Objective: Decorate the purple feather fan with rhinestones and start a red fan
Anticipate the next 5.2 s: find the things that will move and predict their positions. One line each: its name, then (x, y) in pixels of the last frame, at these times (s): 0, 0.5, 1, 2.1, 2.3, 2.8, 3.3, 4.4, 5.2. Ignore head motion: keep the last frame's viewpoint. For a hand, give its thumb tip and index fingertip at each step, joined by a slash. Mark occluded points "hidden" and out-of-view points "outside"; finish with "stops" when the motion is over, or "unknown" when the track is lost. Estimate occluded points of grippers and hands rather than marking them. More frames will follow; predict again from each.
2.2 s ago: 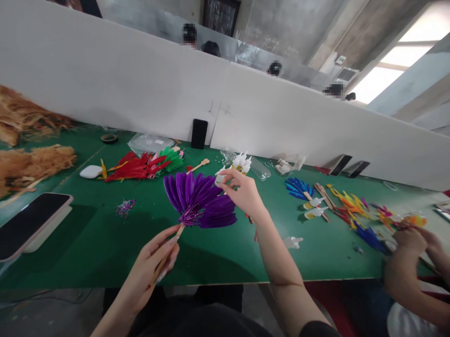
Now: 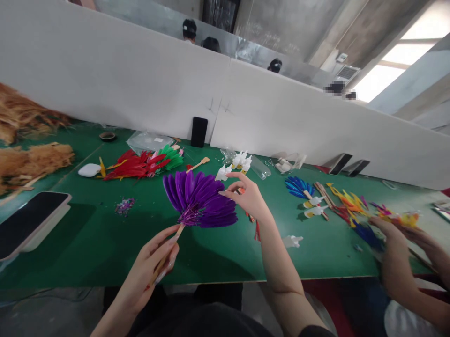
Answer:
purple feather fan: (196, 204) (195, 202) (199, 194) (197, 195) (195, 195) (191, 189) (213, 194) (215, 210) (218, 210)
left hand: (177, 238)/(179, 226) (176, 236)/(179, 225) (186, 236)/(186, 222) (185, 237)/(182, 222) (182, 234)/(182, 221) (185, 225)/(184, 212) (193, 232)/(196, 215) (176, 171)/(185, 180) (203, 184)/(208, 183)
right hand: (222, 192)/(224, 178) (242, 182)/(242, 172) (179, 241)/(183, 200) (176, 243)/(177, 208) (176, 245)/(176, 204) (242, 206)/(241, 188) (200, 215)/(191, 198) (203, 232)/(196, 224) (207, 234)/(199, 229)

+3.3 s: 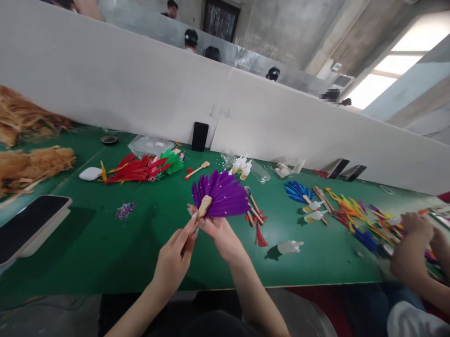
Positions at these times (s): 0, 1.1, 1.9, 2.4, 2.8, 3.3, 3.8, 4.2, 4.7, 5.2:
purple feather fan: (215, 198) (217, 216) (224, 217) (224, 215) (222, 215) (223, 217) (316, 159) (282, 193) (275, 194) (275, 197)
left hand: (195, 237)/(198, 220) (180, 175)/(188, 184) (206, 188)/(211, 187) (203, 188)/(210, 186) (208, 177)/(214, 175) (215, 193)/(223, 186) (187, 186)/(193, 184) (171, 212)/(177, 209) (169, 216)/(168, 213) (166, 216)/(167, 213)
right hand: (203, 220)/(193, 203) (206, 237)/(199, 228) (210, 239)/(201, 233) (210, 234)/(202, 226) (208, 235)/(201, 226) (207, 236)/(200, 228) (303, 168)/(298, 168) (275, 201)/(272, 201) (275, 195)/(273, 196) (275, 205)/(281, 200)

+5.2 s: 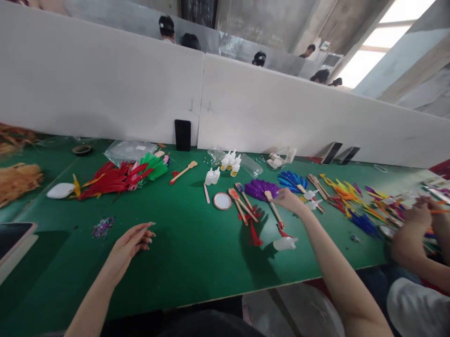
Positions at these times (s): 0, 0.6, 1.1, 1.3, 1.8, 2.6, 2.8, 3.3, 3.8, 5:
wooden fan handle with red-orange head: (243, 204) (240, 205) (248, 194) (246, 192) (250, 195) (285, 213) (290, 218) (287, 224) (249, 229) (205, 219)
wooden fan handle with yellowish head: (240, 211) (240, 211) (240, 211) (240, 211) (242, 198) (233, 185) (236, 190) (247, 217) stops
left hand: (148, 229)/(151, 225) (146, 232)/(151, 227) (141, 233)/(147, 227) (169, 232)/(171, 226) (245, 203)/(243, 214) (235, 198)/(235, 210) (241, 205)/(242, 213) unknown
right hand: (268, 200)/(274, 194) (249, 212)/(248, 209) (258, 206)/(251, 201) (253, 203)/(248, 199) (253, 209)/(249, 205) (283, 234)/(268, 232) (283, 238)/(268, 236) (288, 246)/(267, 240) (255, 246)/(237, 239) (216, 233)/(208, 231)

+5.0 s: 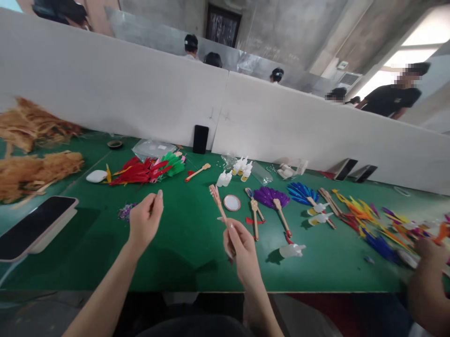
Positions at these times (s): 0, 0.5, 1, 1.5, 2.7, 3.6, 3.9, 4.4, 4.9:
wooden fan handle with red-orange head: (221, 209) (198, 223) (195, 226) (200, 226) (203, 227) (202, 225) (198, 227) (203, 224) (200, 227)
left hand: (163, 199)/(158, 217) (123, 203)/(120, 211) (194, 216)/(186, 197) (197, 204)/(194, 198) (201, 197)/(197, 198) (203, 201)/(199, 196) (194, 192)/(196, 199) (203, 206)/(198, 194) (196, 192)/(196, 198)
right hand: (229, 223)/(221, 222) (201, 226)/(201, 220) (202, 238)/(208, 221) (207, 240)/(213, 222) (210, 241)/(217, 222) (210, 239)/(216, 222) (204, 242)/(210, 224) (209, 238)/(216, 220) (204, 243)/(212, 223)

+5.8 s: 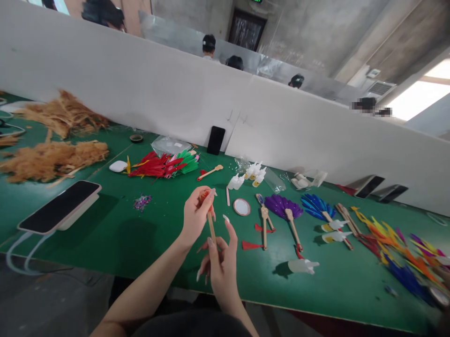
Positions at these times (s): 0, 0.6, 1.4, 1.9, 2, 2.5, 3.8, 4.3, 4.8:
left hand: (215, 193)/(213, 194) (221, 199)/(215, 198) (219, 198)/(214, 197) (215, 188)/(216, 199) (213, 186)/(217, 198) (220, 197)/(219, 196) (221, 202)/(219, 199) (216, 196)/(215, 202) (215, 207)/(211, 211)
right hand: (214, 240)/(224, 221) (218, 238)/(229, 221) (220, 237)/(229, 220) (221, 238)/(230, 221) (221, 238)/(231, 221) (224, 236)/(233, 221) (223, 239)/(229, 223) (217, 240)/(223, 225) (209, 243)/(220, 225)

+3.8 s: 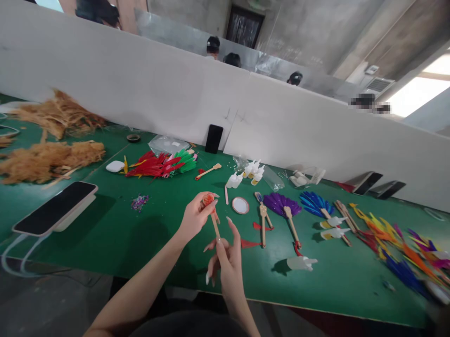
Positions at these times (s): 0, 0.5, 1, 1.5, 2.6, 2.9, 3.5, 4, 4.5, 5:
wooden fan handle with red-orange head: (214, 223) (211, 227) (205, 231) (200, 233) (198, 237) (200, 238) (203, 240) (201, 230) (210, 216) (211, 220)
left hand: (218, 201)/(216, 198) (213, 195)/(213, 201) (213, 206)/(209, 210) (202, 203)/(203, 214) (198, 206)/(199, 217) (202, 212)/(201, 219) (206, 217)/(205, 220) (204, 201)/(203, 208) (210, 201)/(210, 197) (206, 202)/(210, 200)
right hand: (221, 238)/(227, 222) (215, 239)/(221, 224) (206, 242)/(218, 224) (199, 238)/(208, 222) (197, 244)/(210, 224) (200, 245)/(212, 226) (203, 246)/(214, 228) (194, 228)/(202, 214) (204, 215)/(194, 222) (204, 218)/(196, 225)

